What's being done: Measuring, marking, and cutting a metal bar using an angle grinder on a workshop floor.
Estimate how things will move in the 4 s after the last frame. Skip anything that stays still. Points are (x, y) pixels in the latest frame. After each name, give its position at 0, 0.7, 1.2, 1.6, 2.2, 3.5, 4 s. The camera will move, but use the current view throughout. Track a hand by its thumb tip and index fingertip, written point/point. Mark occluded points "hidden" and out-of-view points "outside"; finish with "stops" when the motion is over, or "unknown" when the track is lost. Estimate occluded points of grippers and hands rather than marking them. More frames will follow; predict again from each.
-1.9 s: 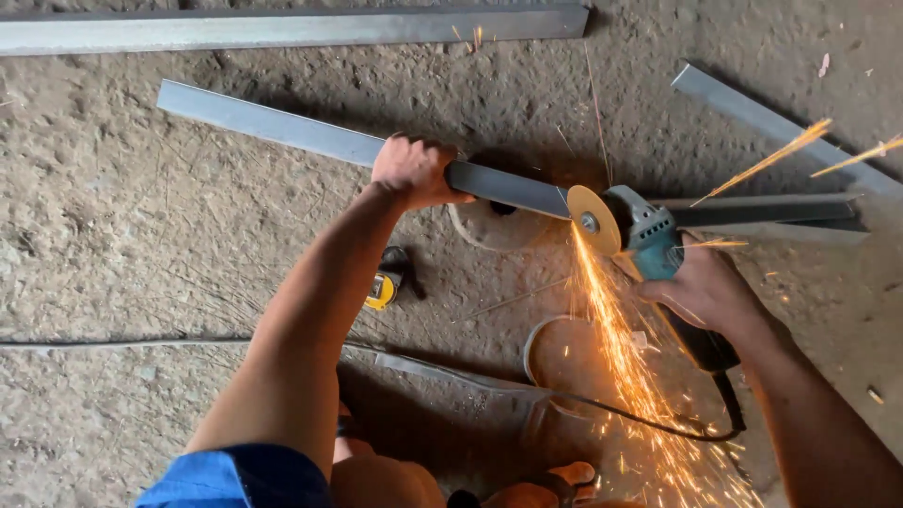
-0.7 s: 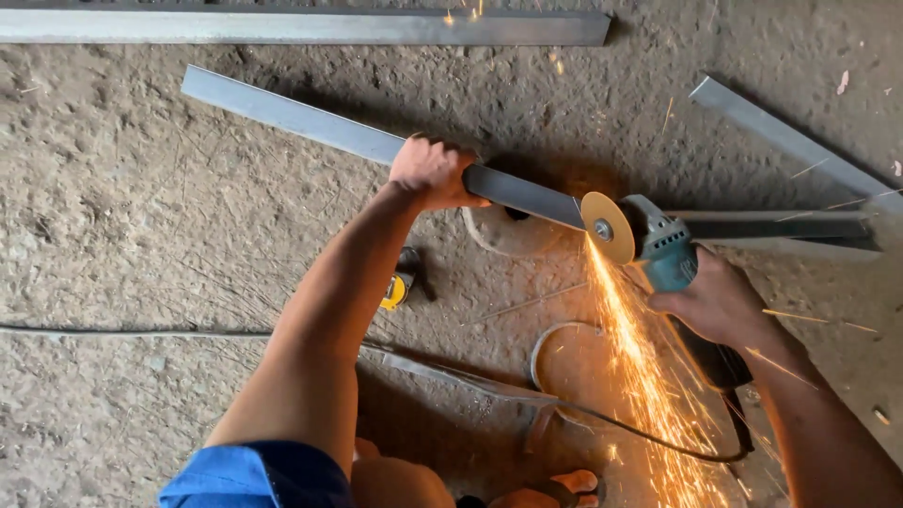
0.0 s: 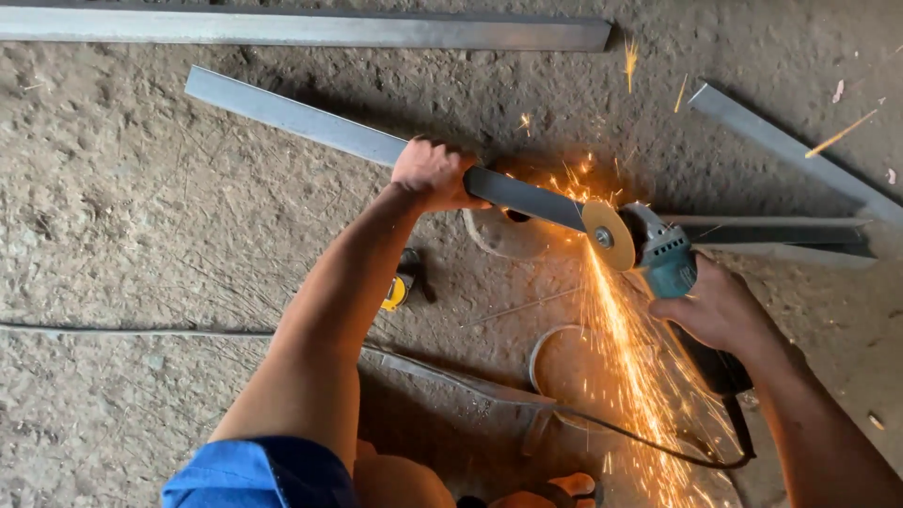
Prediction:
right hand: (657, 311)/(664, 286) (654, 298)/(662, 275) (652, 303)/(657, 269) (656, 305)/(665, 286) (653, 298)/(657, 269) (656, 300)/(665, 285) (650, 298)/(659, 285)

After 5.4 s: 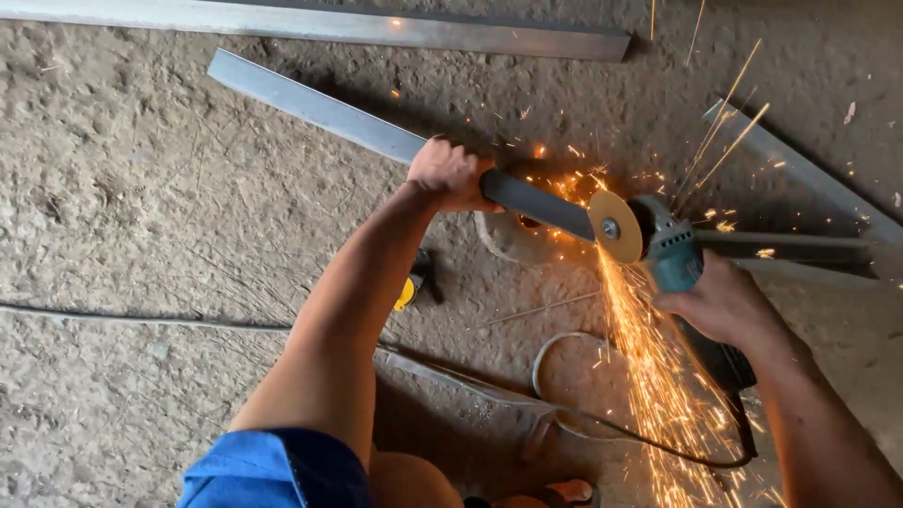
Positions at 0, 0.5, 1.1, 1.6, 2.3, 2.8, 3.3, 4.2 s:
right hand: (661, 304)/(667, 283) (655, 307)/(669, 278) (659, 310)/(679, 302) (662, 302)/(663, 288) (658, 305)/(670, 295) (655, 303)/(665, 286) (657, 303)/(672, 296) (650, 298)/(665, 287)

